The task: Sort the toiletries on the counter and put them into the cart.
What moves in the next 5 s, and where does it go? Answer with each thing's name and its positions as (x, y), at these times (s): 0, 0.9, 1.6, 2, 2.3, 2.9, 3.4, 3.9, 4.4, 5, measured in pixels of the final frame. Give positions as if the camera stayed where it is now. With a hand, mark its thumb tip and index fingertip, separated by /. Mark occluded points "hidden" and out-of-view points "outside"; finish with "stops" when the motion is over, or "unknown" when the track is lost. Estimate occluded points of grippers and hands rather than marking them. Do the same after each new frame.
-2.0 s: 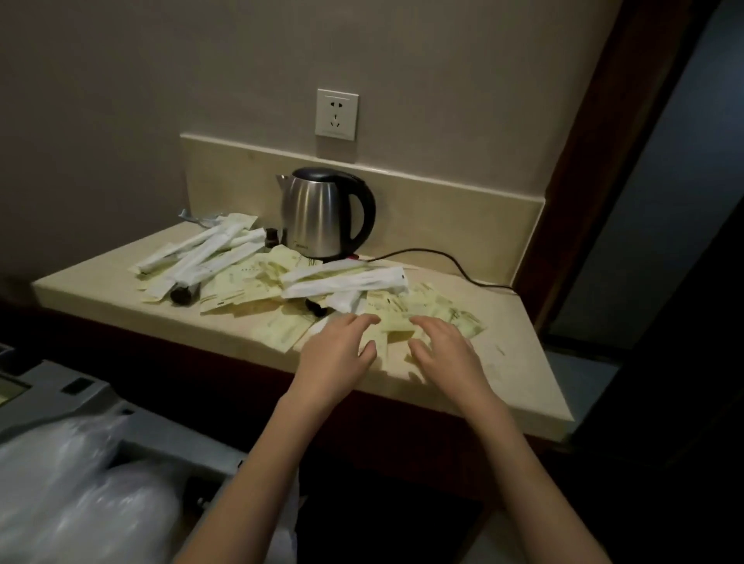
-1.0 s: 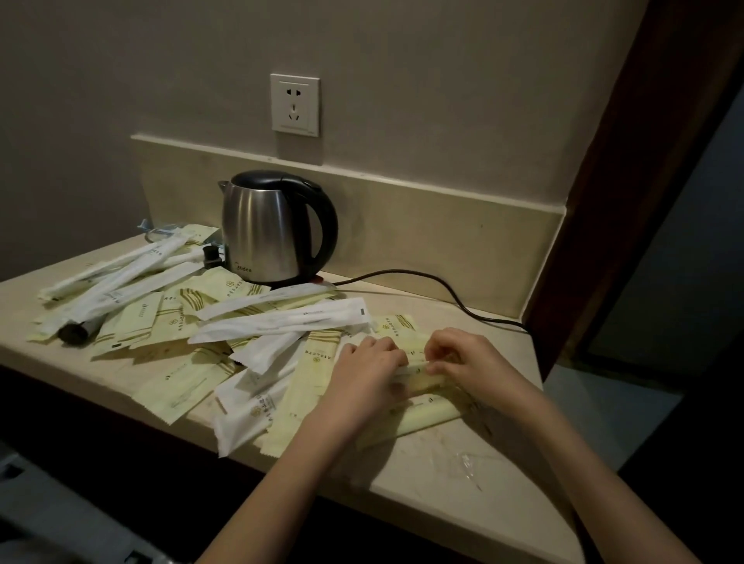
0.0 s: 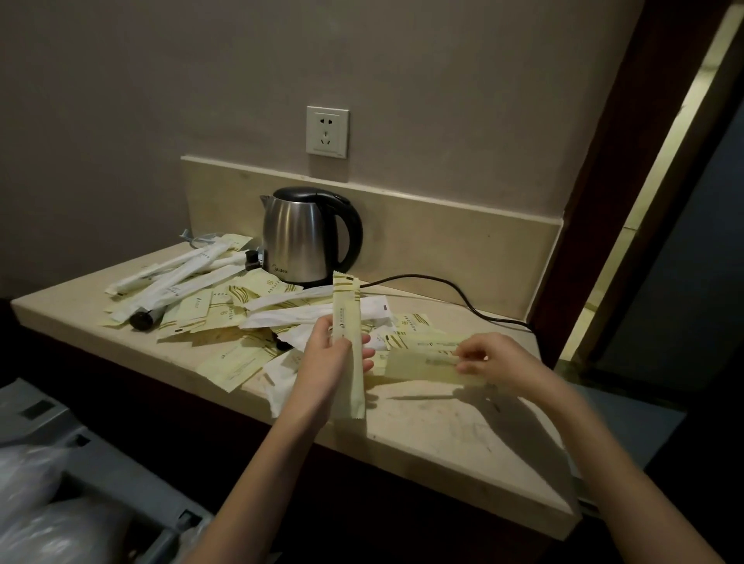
bunch of long yellow toiletry packets: (348, 345) (344, 339) (337, 346) (379, 318) (348, 316) (329, 333) (343, 328) (292, 320) (265, 347) (231, 372)
long yellow toiletry packet: (329, 375) (329, 375) (329, 375) (329, 375) (329, 375) (329, 375) (329, 375) (329, 375) (330, 376) (318, 324)
left hand: (348, 340)/(348, 311) (352, 331)/(339, 304) (348, 336)/(332, 316) (381, 301)/(370, 297) (358, 306)/(351, 298) (349, 326)/(324, 307) (345, 321)/(329, 298) (305, 313)/(274, 282) (284, 325)/(242, 313) (236, 362)/(216, 328)
right hand: (454, 368)/(449, 363) (416, 366)/(406, 352) (446, 334)/(446, 329) (396, 320)/(398, 312) (394, 323)/(393, 315) (419, 337)/(418, 327) (361, 305)/(362, 304) (332, 308)/(330, 307) (342, 369)/(324, 345) (350, 328)/(348, 324)

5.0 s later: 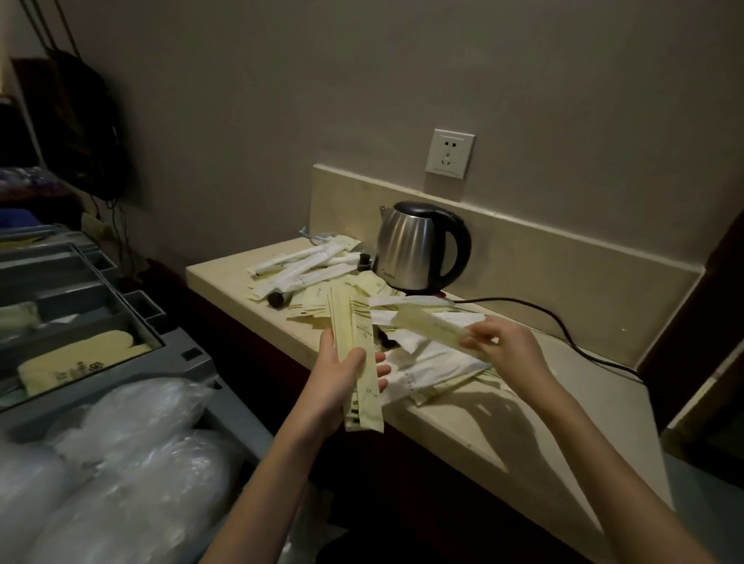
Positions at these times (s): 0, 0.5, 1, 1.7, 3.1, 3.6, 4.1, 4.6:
bunch of long yellow toiletry packets: (355, 357) (70, 410) outside outside outside outside outside outside
long yellow toiletry packet: (439, 331) outside outside outside outside outside outside outside
left hand: (361, 349)/(346, 317) (95, 400)/(90, 364) outside outside outside outside outside/(17, 258) outside/(15, 261)
right hand: (458, 340)/(455, 336) (160, 381)/(160, 382) outside outside outside/(18, 267) (6, 277)/(23, 271) outside/(24, 263) (9, 277)/(23, 277)

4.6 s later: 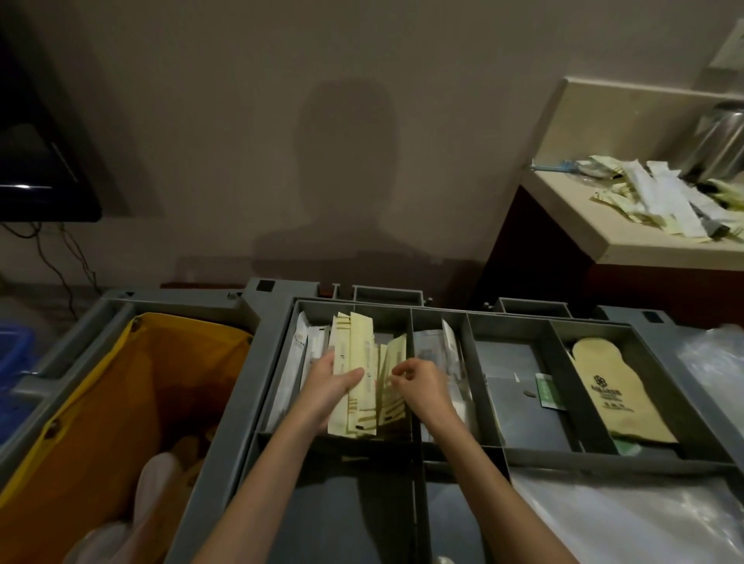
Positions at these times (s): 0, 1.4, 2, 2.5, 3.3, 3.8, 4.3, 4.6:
bunch of long yellow toiletry packets: (355, 374) (373, 365) stops
pair of long white toiletry packets: (677, 201) (677, 201) (677, 201) (677, 201) (739, 200) (643, 209) (644, 216) (655, 215)
left hand: (362, 369)/(360, 352) (448, 336)/(458, 318) (690, 241)/(681, 228) (683, 204)/(673, 193) outside (670, 208)/(646, 196) (669, 221)/(642, 184) (677, 216)/(675, 195)
right hand: (391, 373)/(390, 364) (500, 355)/(506, 329) (727, 258)/(719, 252) (700, 201)/(698, 193) outside (690, 204)/(695, 194) (691, 210)/(689, 195) (722, 205)/(716, 194)

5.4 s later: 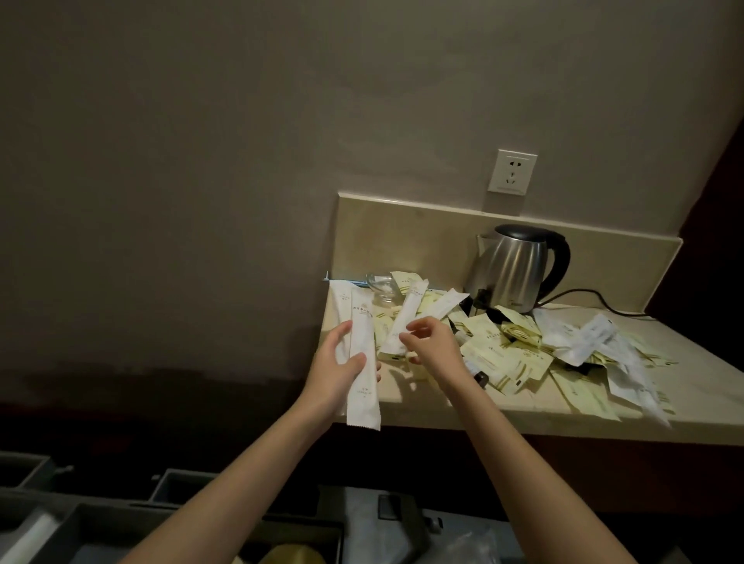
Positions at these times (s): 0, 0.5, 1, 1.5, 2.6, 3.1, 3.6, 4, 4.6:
pair of long white toiletry packets: (358, 355) (334, 352) (258, 390) outside outside outside outside outside hidden
long white toiletry packet: (405, 319) (406, 317) (353, 357) outside outside outside outside hidden hidden
left hand: (363, 352)/(355, 316) (341, 350)/(336, 314) (258, 394)/(248, 347) outside outside outside outside outside unknown
right hand: (402, 333)/(407, 327) (394, 331)/(408, 328) (361, 390)/(366, 385) outside outside outside outside unknown

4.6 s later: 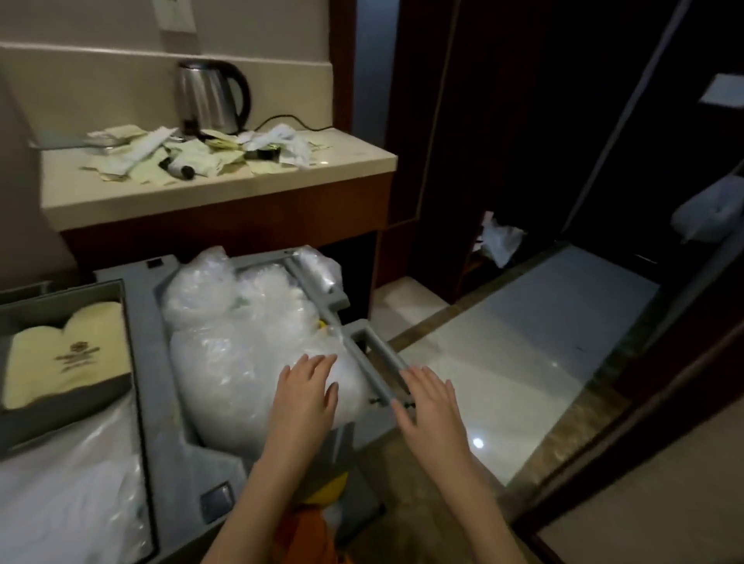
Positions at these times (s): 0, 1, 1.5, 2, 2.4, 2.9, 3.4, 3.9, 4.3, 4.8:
bunch of long white toiletry packets: (296, 149) (296, 149) (296, 149) (296, 149) (300, 161) (274, 145) (274, 146) (283, 134) (266, 140) (255, 151)
left hand: (336, 377)/(336, 346) (470, 249)/(466, 239) (323, 224)/(315, 222) (305, 136)/(304, 135) (293, 129)/(288, 131) (279, 129)/(274, 128) (277, 131)/(267, 119) (292, 122)/(289, 109) (275, 126)/(267, 116) (268, 133)/(250, 129)
right hand: (391, 395)/(398, 359) (485, 268)/(478, 264) (340, 202)/(330, 198) (322, 142)/(313, 141) (303, 149)/(297, 142) (291, 131)/(276, 118) (290, 144)/(288, 138) (293, 114)/(288, 113) (274, 118)/(262, 103) (264, 140)/(261, 135)

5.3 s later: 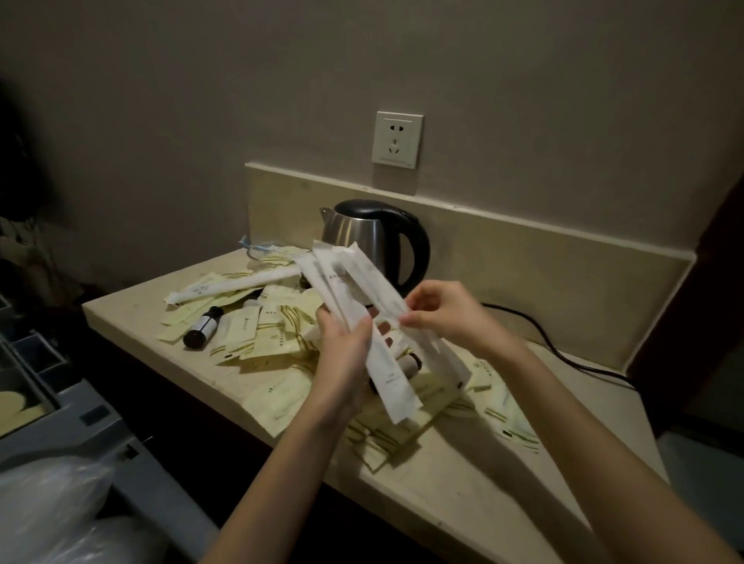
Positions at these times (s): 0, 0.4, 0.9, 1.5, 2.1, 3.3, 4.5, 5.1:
bunch of long white toiletry packets: (363, 334) (360, 355) (338, 380) (387, 379) (420, 392) (357, 468) (352, 435) (278, 427)
pair of long yellow toiletry packets: (401, 424) (401, 424) (402, 401) (430, 373) (475, 416) outside (346, 489) (223, 458)
wide yellow sachet: (511, 413) (511, 413) (511, 413) (511, 413) (511, 413) (438, 440) (385, 414) (295, 389)
small yellow sachet: hidden hidden hidden hidden (504, 376) (504, 376) (464, 373) (347, 303)
left hand: (369, 310)/(343, 286) (370, 325)/(352, 303) (348, 352)/(334, 333) (415, 348)/(381, 324) (453, 366)/(433, 345) (381, 447)/(362, 401) (382, 403)/(367, 370) (287, 383)/(276, 355)
right hand: (394, 318)/(399, 309) (413, 376)/(401, 360) (410, 395)/(397, 386) (440, 348)/(433, 346) (519, 400)/(509, 387) (452, 417)/(447, 427) (450, 394)/(461, 370) (352, 317)/(346, 305)

